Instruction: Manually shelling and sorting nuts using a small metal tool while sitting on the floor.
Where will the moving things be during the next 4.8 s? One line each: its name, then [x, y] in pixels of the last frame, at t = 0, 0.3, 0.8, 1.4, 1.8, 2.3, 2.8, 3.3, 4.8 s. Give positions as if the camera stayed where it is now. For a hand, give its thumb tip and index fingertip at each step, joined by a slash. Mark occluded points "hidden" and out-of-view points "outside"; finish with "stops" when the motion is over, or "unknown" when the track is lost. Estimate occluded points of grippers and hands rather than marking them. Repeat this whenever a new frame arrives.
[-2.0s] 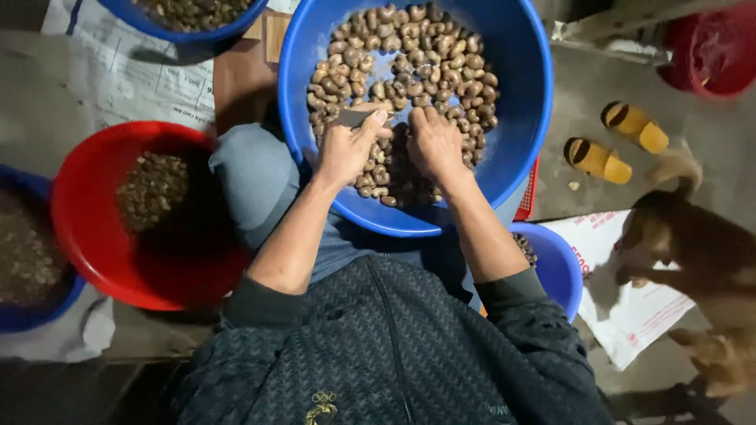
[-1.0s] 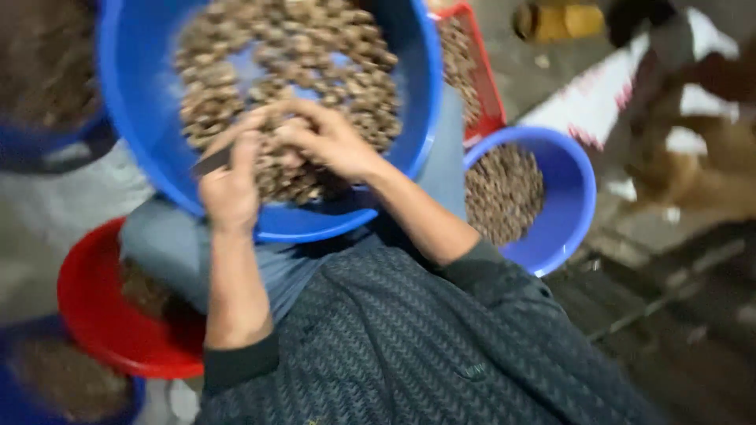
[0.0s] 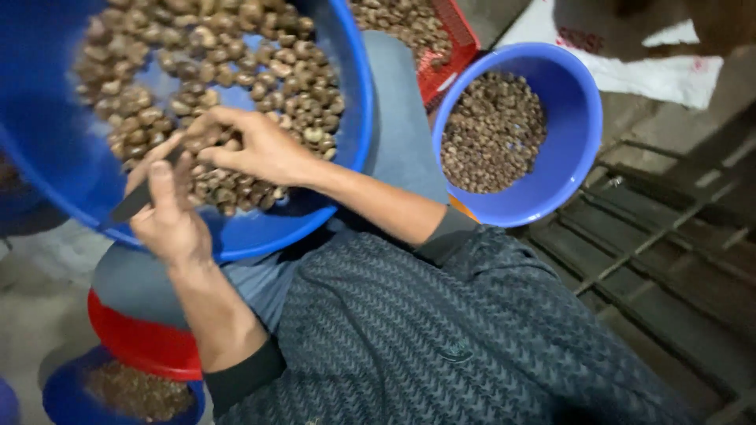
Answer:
small metal knife: [142, 196] [160, 198] [169, 198] [174, 191] [172, 192] [167, 194] [180, 185] [180, 185] [163, 191]
brown cashew nut: [196, 143] [215, 144] [221, 147] [224, 147] [221, 148] [230, 152] hidden hidden hidden
left hand: [160, 168]/[162, 151] [185, 165]/[187, 152] [192, 171]/[194, 159] [192, 176]/[196, 165] [191, 175]/[194, 162] [179, 167]/[181, 155] [193, 169]/[189, 153] [193, 169]/[190, 153] [178, 172]/[175, 152]
right hand: [207, 158]/[192, 134] [228, 161]/[210, 136] [230, 158]/[220, 137] [224, 153]/[215, 139] [218, 157]/[220, 143] [226, 165]/[224, 147] [463, 109]/[472, 107] [422, 71]/[422, 47] [204, 154]/[192, 134]

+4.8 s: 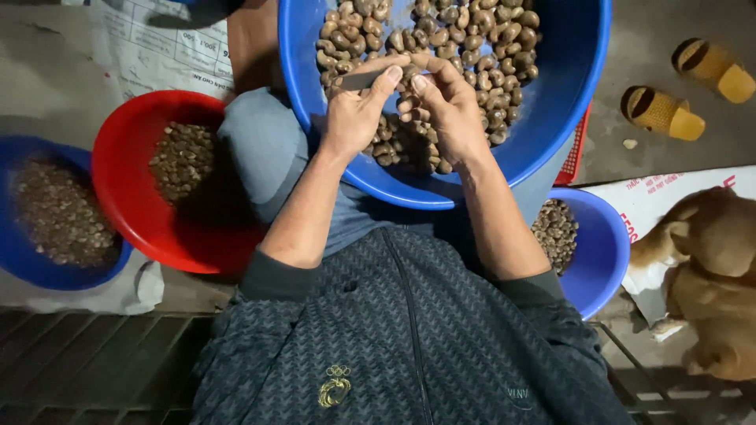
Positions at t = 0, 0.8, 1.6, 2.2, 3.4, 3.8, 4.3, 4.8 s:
small metal knife: [364, 80] [359, 87] [367, 93] [365, 91] [365, 93] [366, 96] [368, 94] [354, 83]
brown cashew nut: [410, 74] [411, 79] [418, 80] [420, 85] [417, 79] [425, 85] [427, 92] hidden
left hand: [395, 76]/[403, 61] [395, 79]/[402, 62] [405, 90]/[415, 74] [403, 89]/[411, 70] [402, 84]/[415, 74] [407, 89]/[419, 78] [408, 85]/[415, 76] [382, 80]/[388, 68]
right hand: [418, 80]/[413, 59] [411, 95]/[413, 60] [406, 91]/[429, 58] [403, 91]/[429, 79] [412, 91]/[421, 61] [420, 93]/[423, 65] [420, 107]/[427, 76] [555, 206]/[557, 202]

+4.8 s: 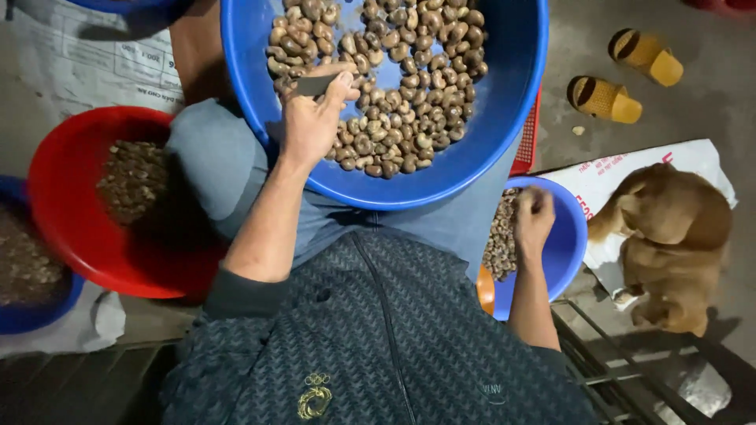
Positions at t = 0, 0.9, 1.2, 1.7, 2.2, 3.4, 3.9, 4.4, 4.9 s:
small metal knife: [317, 85] [314, 85] [315, 87] [320, 89] [318, 89] [329, 94] [328, 96] [327, 97] [339, 102]
brown cashew nut: hidden hidden hidden [367, 71] [365, 76] [375, 82] [377, 78] [379, 73] [382, 80]
left hand: [345, 81]/[351, 69] [338, 83]/[344, 68] [342, 76]/[349, 67] [350, 73]/[359, 60] [349, 76]/[356, 63] [360, 85]/[373, 71] [364, 87]/[375, 70] [362, 82]/[373, 67] [380, 95]/[388, 80]
right hand: [526, 195]/[527, 191] [372, 75]/[368, 56] [363, 79]/[370, 69] [372, 81]/[368, 69] [371, 85]/[370, 77] [380, 88]/[372, 59] [385, 84]/[371, 55] [385, 85]/[374, 58] [388, 87]/[378, 57]

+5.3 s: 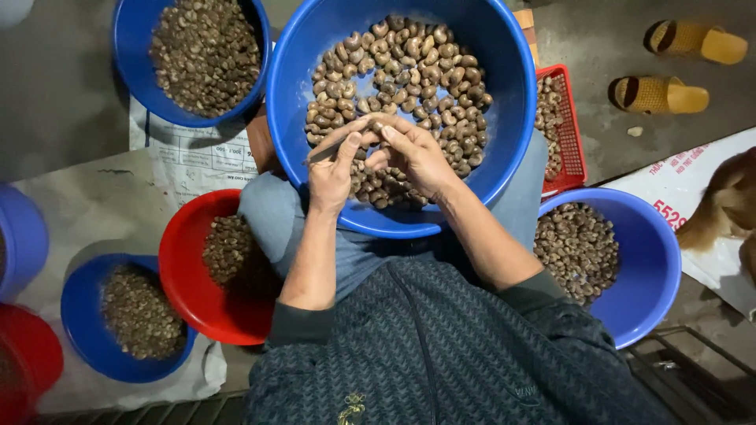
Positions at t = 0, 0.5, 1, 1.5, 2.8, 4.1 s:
brown cashew nut: [377, 126] [406, 138] hidden hidden hidden hidden
left hand: [357, 137]/[364, 123] [371, 146]/[379, 138] [356, 143]/[365, 138] [347, 140]/[352, 129] [346, 142]/[352, 128] [347, 143]/[356, 133]
right hand: [387, 127]/[372, 115] [409, 148]/[400, 128] [571, 213]/[580, 211] [454, 144]/[445, 111] [368, 141]/[366, 119] [362, 156]/[369, 143]

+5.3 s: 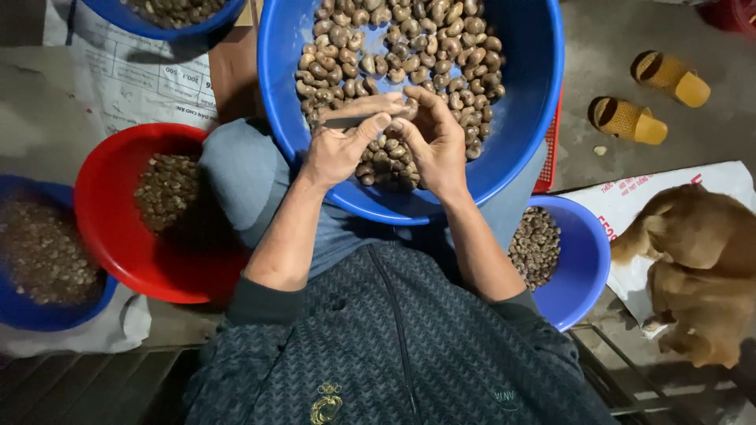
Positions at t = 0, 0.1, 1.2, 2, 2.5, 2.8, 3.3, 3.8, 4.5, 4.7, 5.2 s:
small metal knife: [345, 122] [343, 118] [341, 110] [335, 114] [367, 125] [364, 128] [359, 121] [354, 122] [364, 120] [369, 124] [356, 117]
left hand: [392, 117]/[400, 107] [380, 109]/[393, 103] [372, 105]/[376, 89] [361, 110]/[370, 102] [406, 120]/[414, 112] [400, 126]/[409, 122] [398, 120]/[408, 116] [396, 120]/[405, 116] [403, 112]/[416, 104] [403, 117]/[416, 108] [391, 107]/[399, 93]
right hand: [394, 120]/[407, 88] [392, 126]/[407, 94] [534, 142]/[551, 119] [411, 86]/[414, 73] [412, 132]/[426, 111] [404, 130]/[410, 102] [404, 126]/[413, 99] [404, 130]/[416, 100] [413, 125]/[416, 101] [418, 126]/[420, 100] [511, 142]/[527, 115]

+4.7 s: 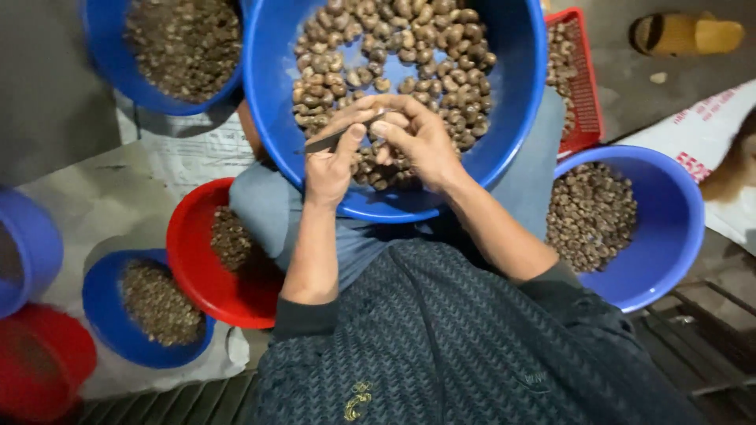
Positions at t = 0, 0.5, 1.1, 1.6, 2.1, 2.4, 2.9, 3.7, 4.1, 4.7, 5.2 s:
small metal knife: [330, 142] [316, 138] [317, 138] [303, 136] [313, 138] [300, 142] [316, 146] [321, 146] [318, 146] [326, 138] [326, 137]
brown cashew nut: hidden hidden hidden hidden hidden [354, 114] [366, 117] [376, 112] [374, 111] hidden hidden
left hand: [359, 126]/[370, 113] [345, 120]/[350, 104] [340, 126]/[344, 111] [329, 124]/[334, 111] [336, 126]/[343, 115] [327, 125]/[335, 110] [348, 131]/[355, 117] [354, 124]/[364, 107] [351, 121]/[363, 104] [356, 121]/[359, 107] [353, 125]/[356, 108]
right hand: [382, 128]/[379, 103] [472, 117]/[481, 85] [599, 169]/[612, 164] [398, 94]/[390, 74] [389, 103]/[393, 89] [358, 125]/[356, 107] [370, 130]/[366, 106] [375, 122]/[376, 98] [382, 117]/[381, 99] [559, 118]/[571, 92] [579, 205]/[600, 199]

